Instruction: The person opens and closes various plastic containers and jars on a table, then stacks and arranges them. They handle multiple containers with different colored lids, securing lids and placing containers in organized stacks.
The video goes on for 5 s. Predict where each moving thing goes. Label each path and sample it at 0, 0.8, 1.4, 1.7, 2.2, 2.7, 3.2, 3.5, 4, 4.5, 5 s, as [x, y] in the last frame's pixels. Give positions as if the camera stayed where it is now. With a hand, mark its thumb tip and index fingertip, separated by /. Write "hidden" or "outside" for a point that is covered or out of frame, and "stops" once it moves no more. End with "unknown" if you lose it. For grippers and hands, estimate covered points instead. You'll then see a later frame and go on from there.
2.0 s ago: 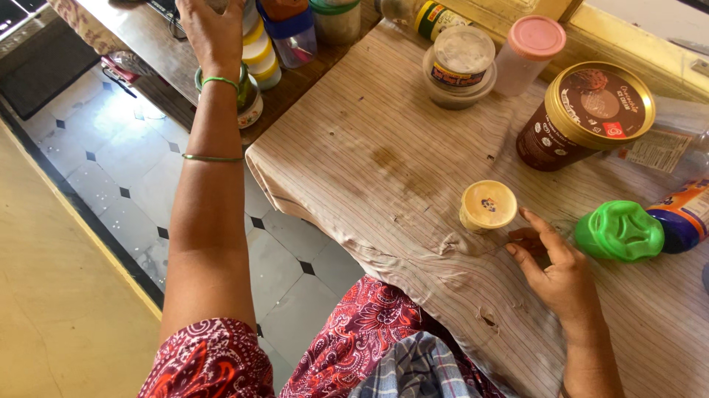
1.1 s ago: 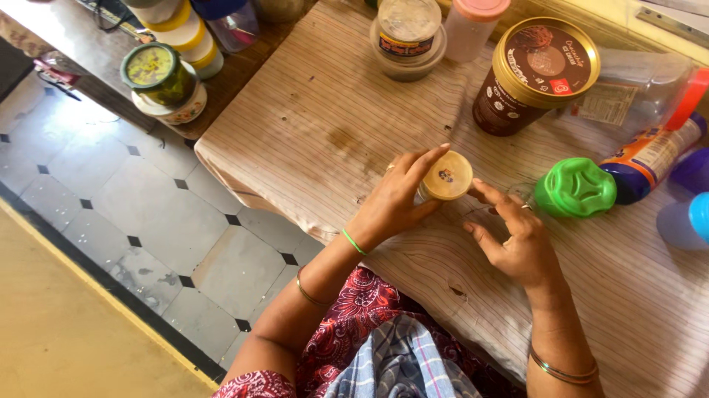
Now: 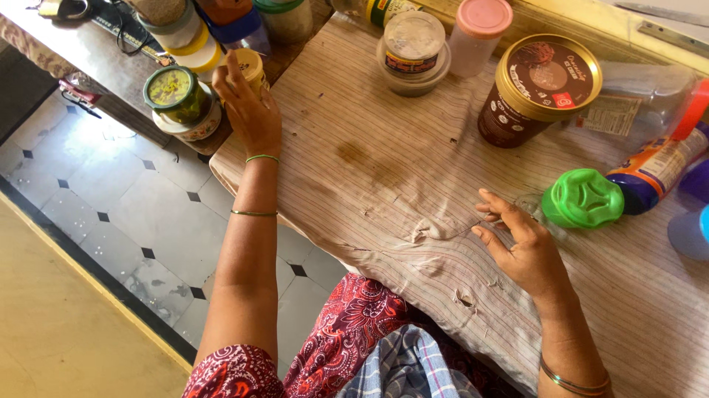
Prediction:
green plastic container: [580, 199] [576, 193] [563, 182] [483, 197] [249, 50] [239, 43] [242, 58] stops
orange and purple Bournvita jar: [658, 168] [658, 168] [658, 168] [658, 168] [658, 168] [658, 168] [658, 168] [658, 168] [658, 168] [658, 168] [661, 153]
left hand: [258, 89]/[230, 53] [274, 98]/[281, 73] [437, 172]/[439, 144] [489, 234]/[473, 149] [282, 61]/[215, 34] [264, 59]/[214, 24] [350, 81]/[328, 29] [438, 89]/[438, 31] [508, 130]/[536, 92] [508, 137]/[535, 101] [491, 122]/[493, 67]
right hand: [474, 232]/[484, 192] [560, 199]/[616, 166] [556, 194]/[577, 181] [495, 219]/[507, 198] [506, 202]/[511, 190] [506, 203]/[511, 187] [504, 200]/[508, 184] [502, 201]/[505, 185] [505, 193]/[509, 176] [592, 183]/[679, 160] [600, 185]/[664, 167]

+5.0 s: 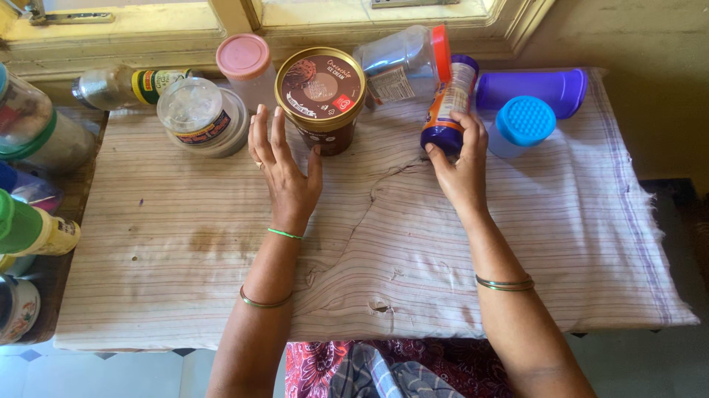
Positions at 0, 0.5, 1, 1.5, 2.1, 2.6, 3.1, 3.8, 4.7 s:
orange and purple Bournvita jar: [450, 103] [458, 100] [461, 102] [553, 81] [544, 102] [519, 98] [535, 65] [528, 56] [536, 47]
tall purple tumbler with lid: [532, 91] [532, 91] [532, 91] [532, 91] [452, 82] [408, 94] [418, 95] stops
small clear container with blue lid: [521, 126] [521, 126] [521, 126] [521, 126] [495, 125] [370, 214] stops
brown ice cream tub with gold-rimmed lid: [321, 97] [321, 97] [321, 97] [321, 97] [316, 100] [292, 111] [290, 110] [295, 106] [294, 106]
left hand: [314, 148]/[278, 110] [318, 148]/[280, 109] [318, 149]/[280, 110] [324, 150]/[281, 111] [322, 150]/[279, 111] [304, 142]/[247, 115] [306, 144]/[252, 114] stops
right hand: [428, 148]/[455, 115] [434, 146]/[459, 111] [444, 139]/[482, 120] [535, 135]/[589, 131] [560, 133]/[592, 118] [564, 132]/[585, 102] [549, 69]/[585, 39] [492, 89]/[548, 53] [497, 77]/[586, 44]

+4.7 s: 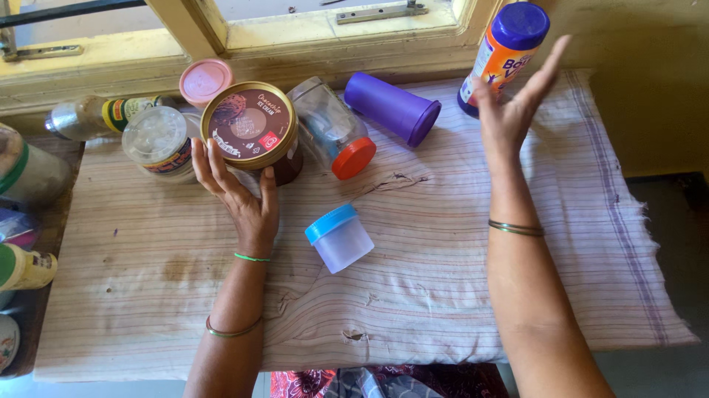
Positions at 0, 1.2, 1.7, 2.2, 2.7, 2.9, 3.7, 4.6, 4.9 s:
tall purple tumbler with lid: [392, 108] [437, 90] [436, 73] [433, 70] [448, 70] [449, 69] [446, 67] [440, 72] [440, 72]
clear jar with red lid: [332, 128] [332, 128] [332, 128] [332, 128] [332, 128] [332, 128] [332, 128] [348, 115] [377, 112]
right hand: [469, 87]/[558, 50] [415, 104]/[441, 56] [419, 105]/[466, 57] [413, 111]/[465, 61] [422, 111]/[469, 71] [422, 111]/[470, 72] [433, 99]/[482, 65] [369, 136]/[380, 93] [381, 133]/[397, 93]

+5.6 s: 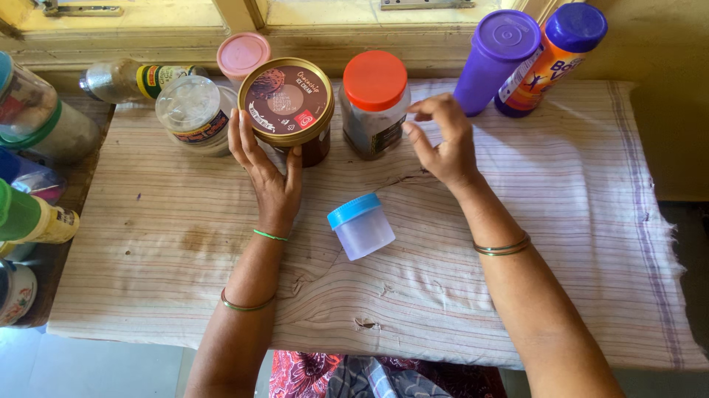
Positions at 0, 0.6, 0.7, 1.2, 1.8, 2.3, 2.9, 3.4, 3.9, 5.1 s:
clear jar with red lid: [373, 105] [373, 105] [373, 105] [373, 105] [373, 105] [367, 107] [368, 104] [417, 73] stops
brown ice cream tub with gold-rimmed lid: [288, 111] [289, 111] [289, 111] [286, 110] [289, 110] [287, 110] [290, 109] [301, 105] [343, 99] [330, 94]
left hand: [297, 144]/[241, 113] [298, 144]/[242, 113] [297, 144]/[242, 113] [297, 144]/[241, 113] [297, 145]/[242, 114] [295, 144]/[240, 114] [294, 143]/[243, 115] [300, 145]/[250, 110] [319, 153]/[291, 114] [326, 162]/[301, 125]
right hand: [405, 126]/[413, 109] [413, 122]/[416, 98] [413, 122]/[416, 99] [409, 127]/[419, 95] [393, 145]/[418, 84] [368, 159]/[411, 79] [368, 152]/[406, 78] [402, 119]/[458, 61] [408, 118]/[455, 67] [366, 155]/[360, 111]

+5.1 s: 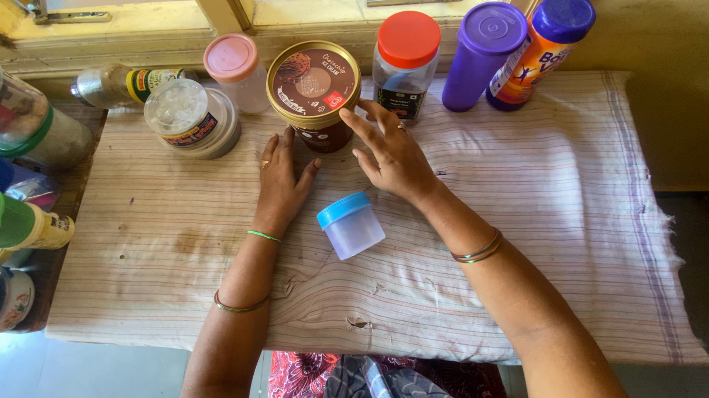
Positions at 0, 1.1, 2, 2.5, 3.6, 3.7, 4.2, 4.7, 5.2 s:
brown ice cream tub with gold-rimmed lid: [316, 94] [325, 65] [342, 102] [342, 87] [333, 68] stops
left hand: [317, 162]/[290, 125] [313, 106]/[284, 74] [303, 111]/[302, 97] [357, 145]/[294, 79] [332, 124]/[284, 75] [332, 123]/[286, 75] [332, 121]/[283, 77] [336, 124]/[294, 80] [335, 124]/[291, 81]
right hand: [356, 154]/[345, 110] [358, 153]/[362, 99] [359, 144]/[366, 115] [374, 133]/[376, 100] [353, 151]/[366, 97] [352, 154]/[366, 97] [351, 152]/[369, 96] [352, 152]/[368, 96] [382, 123]/[387, 100]

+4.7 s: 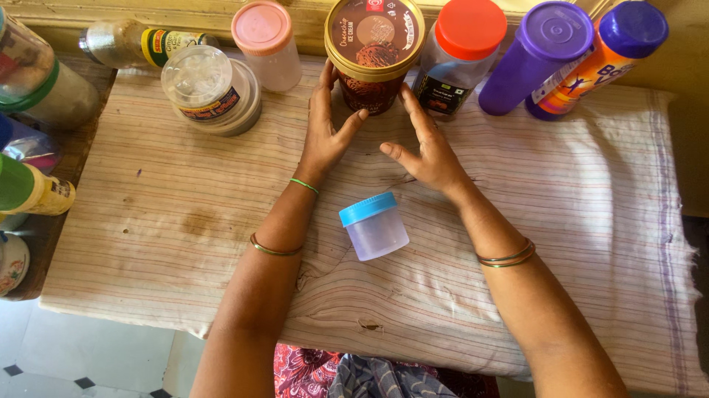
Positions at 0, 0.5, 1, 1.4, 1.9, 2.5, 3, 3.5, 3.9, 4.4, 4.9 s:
right hand: [382, 146]/[406, 87] [416, 118]/[425, 93] [416, 120]/[422, 98] [396, 135]/[416, 82] [393, 136]/[414, 81] [392, 138]/[414, 81] [389, 141]/[411, 80] [389, 140]/[410, 82] [390, 138]/[408, 84] [398, 129]/[416, 82] [409, 119]/[423, 82]

